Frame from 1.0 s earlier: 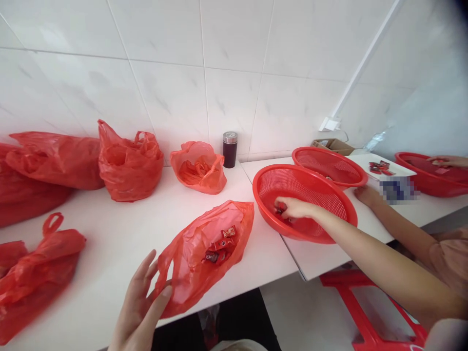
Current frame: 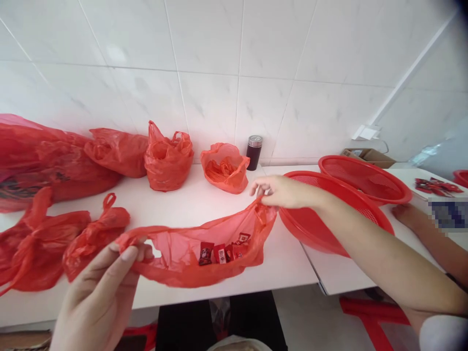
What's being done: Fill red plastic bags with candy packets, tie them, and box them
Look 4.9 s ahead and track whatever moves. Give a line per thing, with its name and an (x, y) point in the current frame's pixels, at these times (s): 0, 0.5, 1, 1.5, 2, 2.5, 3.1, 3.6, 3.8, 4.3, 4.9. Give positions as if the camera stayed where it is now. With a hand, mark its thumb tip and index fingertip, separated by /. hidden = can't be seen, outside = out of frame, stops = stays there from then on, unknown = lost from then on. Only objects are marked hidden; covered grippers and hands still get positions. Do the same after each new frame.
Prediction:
red plastic bag: (205, 253) (207, 242) (203, 259) (198, 253) (214, 242) (195, 258) (199, 259) (190, 254) (190, 251) (197, 238) (202, 231)
handful of red candy packets: (227, 252) (228, 240) (218, 257) hidden hidden hidden hidden hidden hidden hidden hidden
left hand: (135, 246)/(135, 244) (139, 232)/(140, 223) (144, 228)/(146, 229) (140, 221)/(140, 220) (217, 215)/(220, 195) (193, 191)/(197, 213) (174, 232)/(196, 218) (171, 241)/(187, 225) (159, 245)/(164, 256) (179, 221)/(182, 226) (182, 225)/(186, 223)
right hand: (263, 206)/(252, 201) (262, 189)/(248, 183) (263, 219)/(248, 239) (253, 192)/(247, 194) (222, 174)/(219, 172) (199, 203)/(200, 201) (194, 204)/(182, 209) (210, 209)/(217, 213) (227, 202)/(234, 207) (214, 206)/(212, 209) (220, 204)/(218, 205)

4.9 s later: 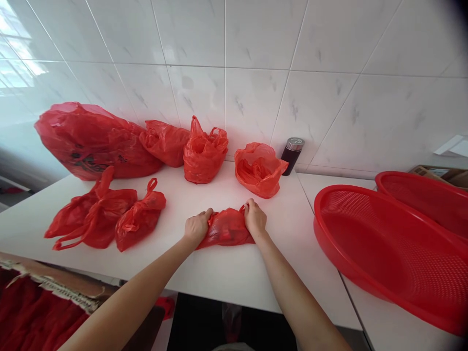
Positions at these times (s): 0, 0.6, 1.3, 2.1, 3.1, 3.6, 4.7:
red plastic bag: (227, 228) (225, 225) (191, 234) (154, 232) stops
small knotted red plastic bag: (140, 219) (140, 219) (140, 219) (129, 214) (125, 227) (112, 218) (117, 227)
left hand: (209, 218)/(213, 217) (199, 219)/(200, 225) (192, 213)/(191, 213) (128, 201)/(127, 196) (135, 202)/(129, 194) (157, 216)/(150, 212) (239, 227)/(247, 209)
right hand: (247, 205)/(246, 206) (259, 203)/(257, 203) (258, 201)/(259, 202) (252, 203)/(253, 204) (251, 204)/(252, 205) (251, 205)/(251, 205) (252, 182)/(253, 184)

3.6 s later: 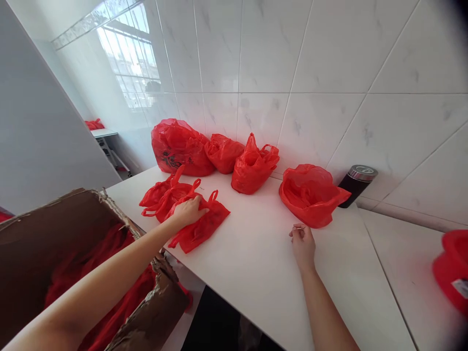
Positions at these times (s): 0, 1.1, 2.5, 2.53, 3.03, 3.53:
red plastic bag: hidden (300, 198) (288, 268) (286, 263) (292, 262) (309, 279)
left hand: (207, 210)/(202, 206) (279, 246)/(291, 229) (268, 245)/(262, 255) (262, 241)/(254, 252) (273, 270)/(274, 250) (287, 276)/(280, 292)
right hand: (294, 227)/(294, 227) (300, 203)/(301, 205) (323, 278)/(317, 264) (329, 279)/(324, 267) (343, 282)/(335, 275) (398, 295)/(391, 285)

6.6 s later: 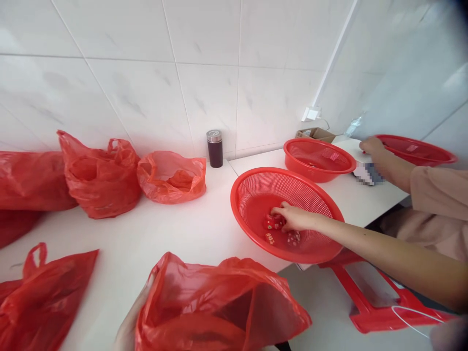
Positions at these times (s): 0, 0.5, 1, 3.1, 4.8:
red plastic bag: hidden (206, 283) (208, 287) hidden (138, 277)
red plastic colander: (287, 214) (287, 214) (287, 214) (287, 214) (268, 208)
handful of red candy packets: (278, 224) (263, 213) (261, 205) hidden (179, 252)
right hand: (284, 230)/(272, 215) (253, 218)/(250, 198) (260, 204)/(255, 201) (264, 233)/(255, 231) (263, 257)/(247, 242)

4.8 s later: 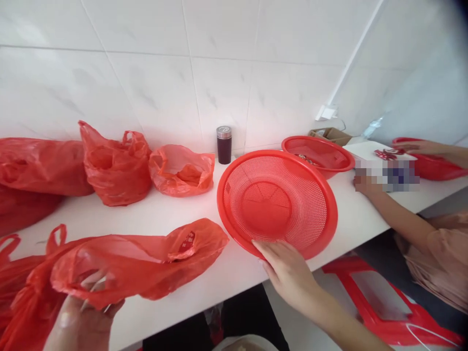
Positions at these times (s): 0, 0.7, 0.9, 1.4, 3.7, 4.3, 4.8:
red plastic bag: (146, 263) hidden hidden hidden (143, 261) (161, 242) (155, 251)
left hand: (85, 290)/(97, 275) outside/(1, 293) (21, 257)/(41, 259) (60, 206)/(106, 177) (145, 240)/(155, 231) (151, 237)/(160, 221) (138, 243)/(151, 248)
right hand: (268, 255)/(252, 240) (202, 172)/(201, 170) (200, 165)/(197, 159) (137, 181)/(123, 167) (183, 211)/(185, 215) (189, 210)/(192, 210) (194, 208)/(194, 207)

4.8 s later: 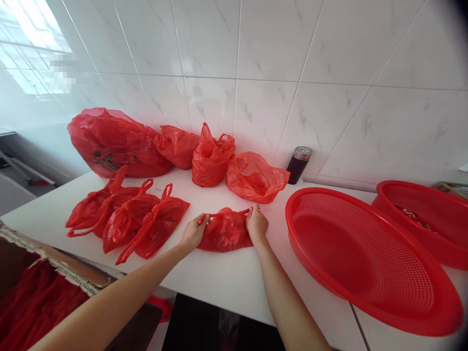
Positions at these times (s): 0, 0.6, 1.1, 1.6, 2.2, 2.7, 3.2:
red plastic bag: (226, 231) (236, 240) (177, 234) (198, 216) stops
red plastic colander: (428, 219) (428, 219) (428, 219) (428, 219) (447, 214) (427, 203) (305, 254)
red plastic colander: (367, 258) (367, 258) (367, 258) (367, 258) (367, 258) (422, 262) (450, 242)
left hand: (208, 217)/(211, 225) (230, 227)/(231, 213) (174, 216)/(174, 205) unknown
right hand: (251, 210)/(250, 209) (256, 207)/(252, 206) (251, 207)/(254, 201) (434, 211)/(432, 204) outside outside (400, 318)/(401, 309)

